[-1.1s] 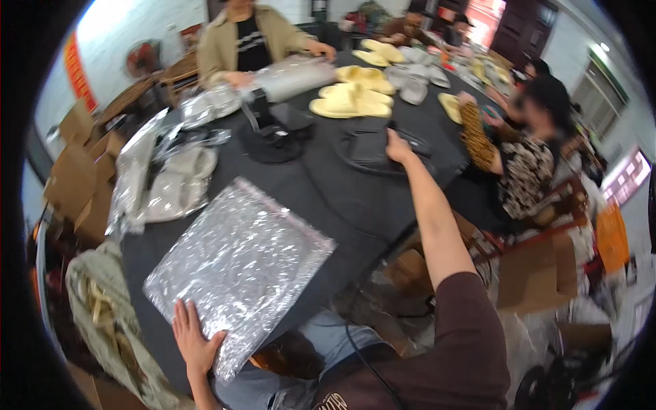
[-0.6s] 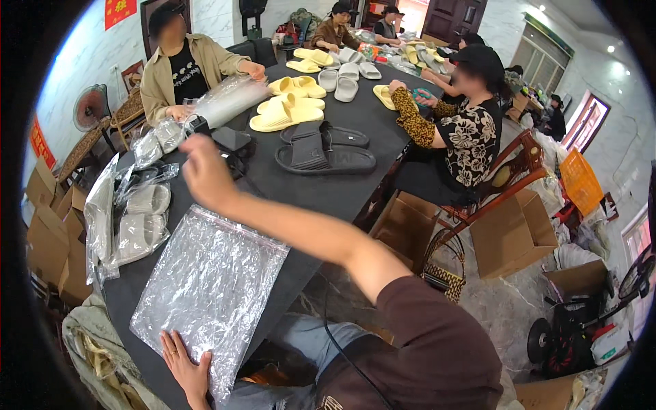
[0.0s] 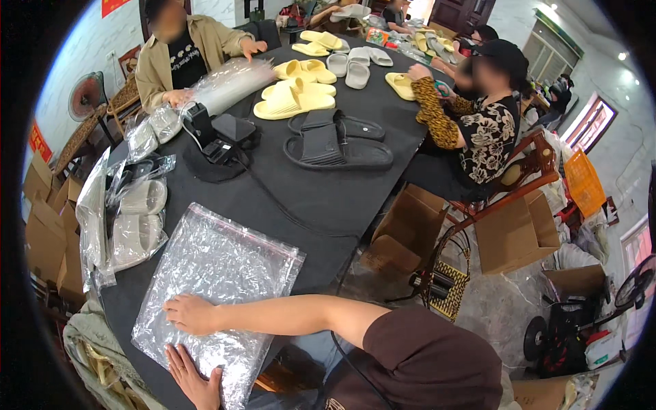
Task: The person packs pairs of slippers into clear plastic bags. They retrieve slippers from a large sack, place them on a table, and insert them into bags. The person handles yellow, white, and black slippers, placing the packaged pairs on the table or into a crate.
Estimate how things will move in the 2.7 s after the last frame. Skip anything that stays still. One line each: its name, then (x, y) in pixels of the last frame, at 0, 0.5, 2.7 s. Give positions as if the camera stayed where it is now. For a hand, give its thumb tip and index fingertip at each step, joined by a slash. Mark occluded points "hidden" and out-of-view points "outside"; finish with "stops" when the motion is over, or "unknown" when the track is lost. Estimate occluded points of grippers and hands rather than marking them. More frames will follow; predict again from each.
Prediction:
bagged pair of white slippers: (92, 213) (92, 213) (96, 331)
right hand: (180, 326)/(173, 318) (199, 237)/(195, 221) (161, 248)/(156, 237)

